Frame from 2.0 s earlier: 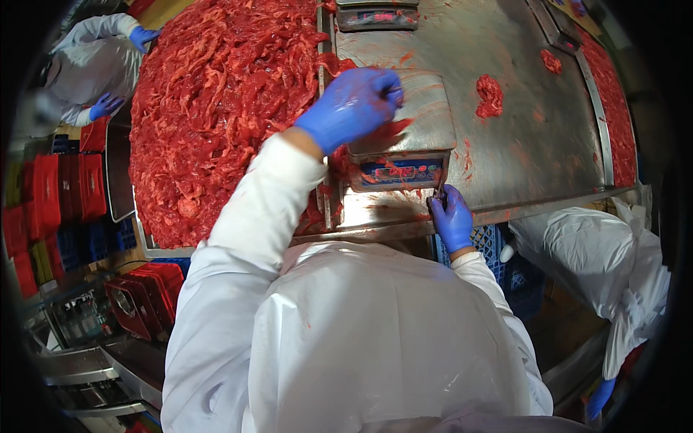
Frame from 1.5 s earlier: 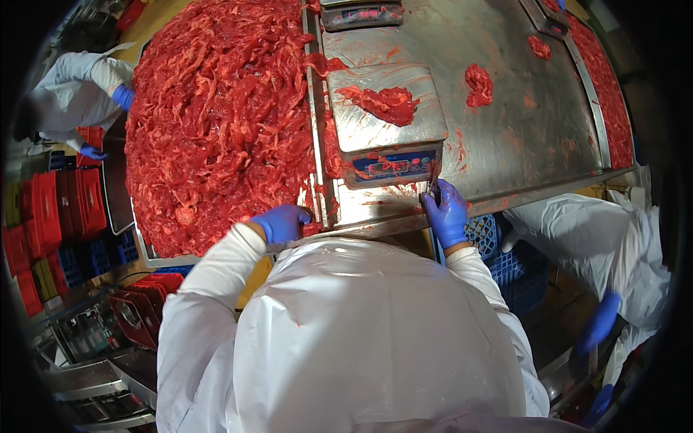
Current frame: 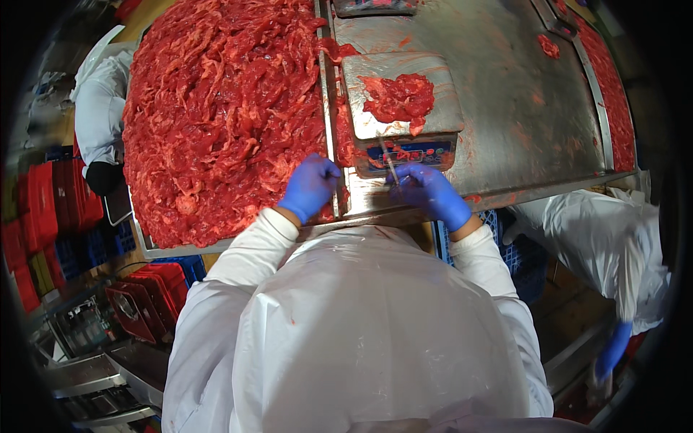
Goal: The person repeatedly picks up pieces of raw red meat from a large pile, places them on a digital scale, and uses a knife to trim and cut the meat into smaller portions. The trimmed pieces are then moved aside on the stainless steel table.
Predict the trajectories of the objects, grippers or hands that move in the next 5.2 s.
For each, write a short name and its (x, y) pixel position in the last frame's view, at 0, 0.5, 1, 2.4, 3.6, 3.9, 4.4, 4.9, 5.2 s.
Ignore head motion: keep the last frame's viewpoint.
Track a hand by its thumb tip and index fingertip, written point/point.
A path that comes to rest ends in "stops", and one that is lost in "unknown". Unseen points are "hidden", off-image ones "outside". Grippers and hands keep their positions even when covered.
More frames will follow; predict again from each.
metal scissors: (390, 162) (433, 157) (465, 155) (362, 130) (407, 148) (390, 126) (382, 129) (375, 197) (464, 157)
small portion of red meat: (398, 99) (400, 95) (497, 92) stops
red meat portion with fatty end: hidden hidden hidden (401, 93) (398, 96) (401, 95) (396, 96) (455, 60) (455, 60)
left hand: (338, 180)/(339, 168) (305, 135)/(301, 123) (307, 139)/(305, 133) (353, 185)/(354, 181) (359, 126)/(355, 123) (367, 98)/(362, 91) (358, 125)/(355, 119) (305, 175)/(301, 169) (315, 133)/(303, 107)
right hand: (400, 191)/(395, 178) (350, 135)/(350, 104) (452, 166)/(467, 154) (370, 129)/(367, 135) (410, 172)/(402, 172) (395, 143)/(388, 145) (388, 143)/(379, 147) (393, 208)/(386, 199) (452, 176)/(451, 171)

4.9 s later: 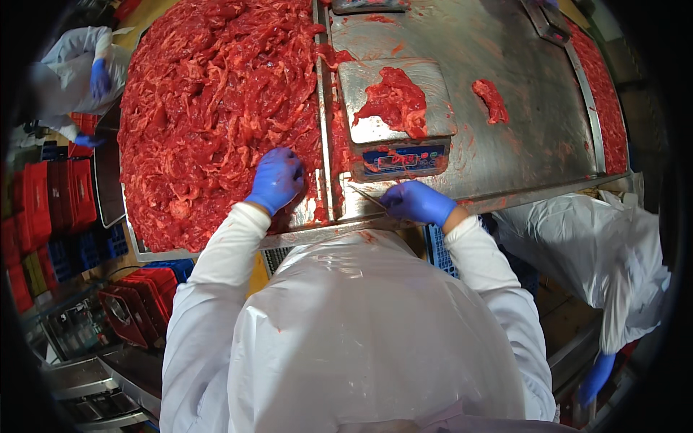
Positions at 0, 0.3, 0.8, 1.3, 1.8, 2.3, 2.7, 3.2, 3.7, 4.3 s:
metal scissors: (371, 198) (459, 160) (424, 155) (383, 150) (412, 181) (412, 130) (373, 139) (383, 183) (416, 209) (448, 177)
curled portion of red meat: hidden hidden hidden (264, 107) (405, 83) (408, 100) (407, 100) (413, 96) stops
left hand: (303, 176)/(299, 170) (314, 135)/(303, 110) (320, 129)/(322, 93) (284, 141)/(287, 136) (389, 105)/(397, 88) (357, 128)/(353, 119) (349, 174)/(346, 168) (317, 162)/(321, 148) (337, 198)/(338, 195) (307, 99)/(310, 88)
right hand: (389, 209)/(383, 200) (447, 179)/(446, 174) (357, 150)/(349, 126) (381, 161)/(382, 138) (412, 199)/(414, 185) (411, 154)/(405, 152) (384, 144)/(378, 144) (392, 214)/(381, 204) (413, 235)/(409, 220) (439, 201)/(435, 187)

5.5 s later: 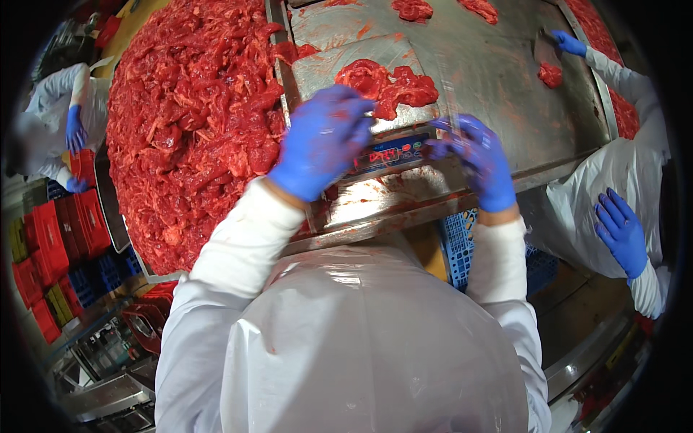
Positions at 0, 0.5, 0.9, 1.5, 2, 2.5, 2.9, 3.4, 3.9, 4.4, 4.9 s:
metal scissors: (444, 135) (398, 129) (364, 154) (351, 164) (493, 104) (351, 137) (342, 129) (308, 104) (395, 166) (400, 184) (329, 128)
curled portion of red meat: (386, 87) (382, 84) (379, 86) (377, 86) (373, 82) (373, 82) (365, 80) (359, 78) (472, 76) (472, 76) hidden
long portion of red meat: hidden hidden hidden hidden hidden hidden hidden hidden (330, 105) (350, 82) (348, 79)
left hand: (360, 124)/(360, 109) (373, 135)/(376, 120) (321, 145)/(321, 135) (320, 171)/(312, 156) (255, 166)/(254, 157) (315, 120)/(306, 110) (323, 136)/(318, 132) (273, 149)/(268, 130) (316, 139)/(328, 108) (282, 221)/(285, 215) (303, 125)/(296, 106)
right hand: (449, 138)/(435, 124) (412, 152)/(400, 154) (376, 184)/(364, 177) (361, 170)/(352, 166) (452, 125)/(461, 112) (362, 158)/(359, 143) (355, 145)/(344, 150) (303, 115)/(309, 75) (385, 183)/(398, 153) (398, 211)/(409, 184) (331, 145)/(339, 142)

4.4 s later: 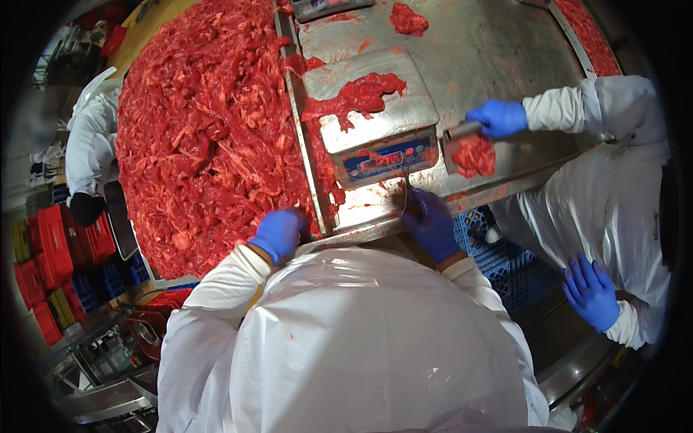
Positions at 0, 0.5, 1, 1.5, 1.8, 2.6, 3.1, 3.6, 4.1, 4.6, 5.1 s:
metal scissors: (406, 189) (343, 139) (411, 167) (379, 166) (366, 177) (407, 147) (430, 131) (397, 178) (389, 185) (399, 187) (398, 180)
long portion of red meat: (360, 97) (361, 94) (481, 64) stops
marbled portion of red meat: hidden hidden hidden hidden hidden hidden hidden (294, 110) (361, 95) stops
left hand: (297, 226)/(300, 220) (318, 136)/(311, 119) (282, 172)/(275, 173) (273, 157)/(265, 138) (311, 175)/(305, 155) (299, 172)/(295, 159) (262, 195)/(263, 189) (290, 107)/(291, 103) (298, 225)/(296, 217) (303, 199)/(310, 191) (306, 205)/(311, 192)
right hand: (404, 215)/(414, 190) (345, 155)/(351, 152) (417, 183)/(403, 183) (380, 179)/(376, 178) (376, 197)/(372, 196) (312, 210)/(302, 175) (416, 146)/(430, 124) (389, 200)/(397, 180) (386, 204)/(393, 183) (394, 202)/(401, 183) (396, 202)/(403, 181)

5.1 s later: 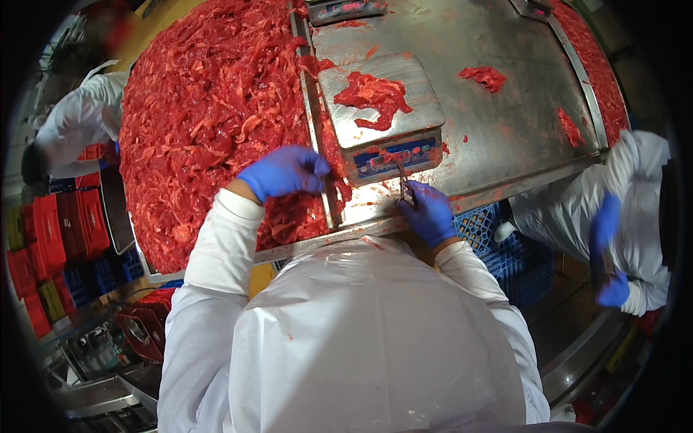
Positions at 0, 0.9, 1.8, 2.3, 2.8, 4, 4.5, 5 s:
metal scissors: (403, 182) (441, 159) (403, 137) (374, 147) (425, 194) (379, 147) (356, 119) (359, 118)
left hand: (317, 199)/(321, 188) (367, 135)/(358, 121) (345, 134)/(340, 128) (344, 151)/(340, 146) (238, 159)/(232, 131) (342, 139)/(342, 125) (334, 184)/(330, 177) (328, 143)/(326, 138)
right hand: (400, 203)/(407, 184) (437, 166)/(440, 151) (407, 155)/(403, 161) (381, 155)/(378, 161) (438, 188)/(433, 184) (389, 155)/(381, 162) (361, 121)/(358, 129) (373, 107)/(368, 115)

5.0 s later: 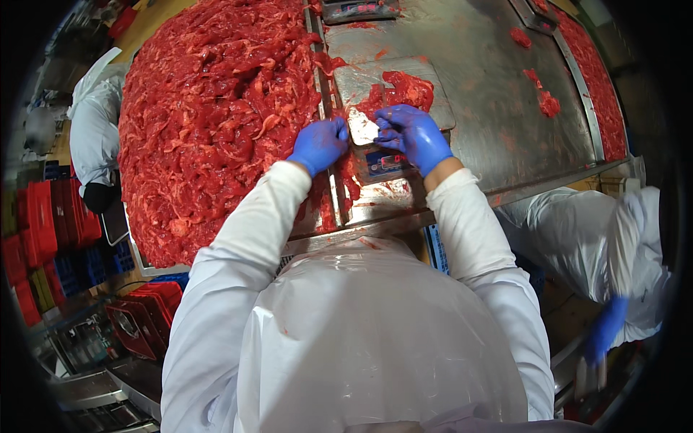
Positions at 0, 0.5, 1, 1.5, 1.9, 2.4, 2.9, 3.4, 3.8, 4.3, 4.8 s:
metal scissors: (374, 121) (441, 152) (338, 204) (431, 108) (465, 172) (397, 149) (371, 157) (385, 76) (460, 99) (429, 186) (426, 183)
marbled portion of red meat: (398, 95) (398, 95) (398, 95) (398, 95) (398, 95) (403, 96) (405, 97) (429, 76) (455, 89) (461, 102) (461, 102)
stringy scrap of red meat: hidden hidden hidden hidden hidden hidden hidden hidden (410, 69) (393, 80) (393, 80)
left hand: (338, 143)/(337, 137) (332, 104)/(327, 74) (324, 207)/(321, 200) (327, 198)/(327, 184) (317, 151)/(314, 141) (371, 125)/(363, 123) (335, 143)/(331, 135) (314, 183)/(316, 177) (410, 89)/(414, 78) (319, 189)/(321, 186) (339, 170)/(333, 136)
right hand: (388, 112)/(382, 119) (445, 157)/(445, 149) (354, 216)/(349, 198) (424, 143)/(415, 132) (464, 170)/(463, 160) (406, 167)/(397, 169) (377, 174)/(373, 177) (379, 89)/(386, 63) (447, 109)/(458, 97) (423, 202)/(433, 177) (417, 196)/(425, 178)

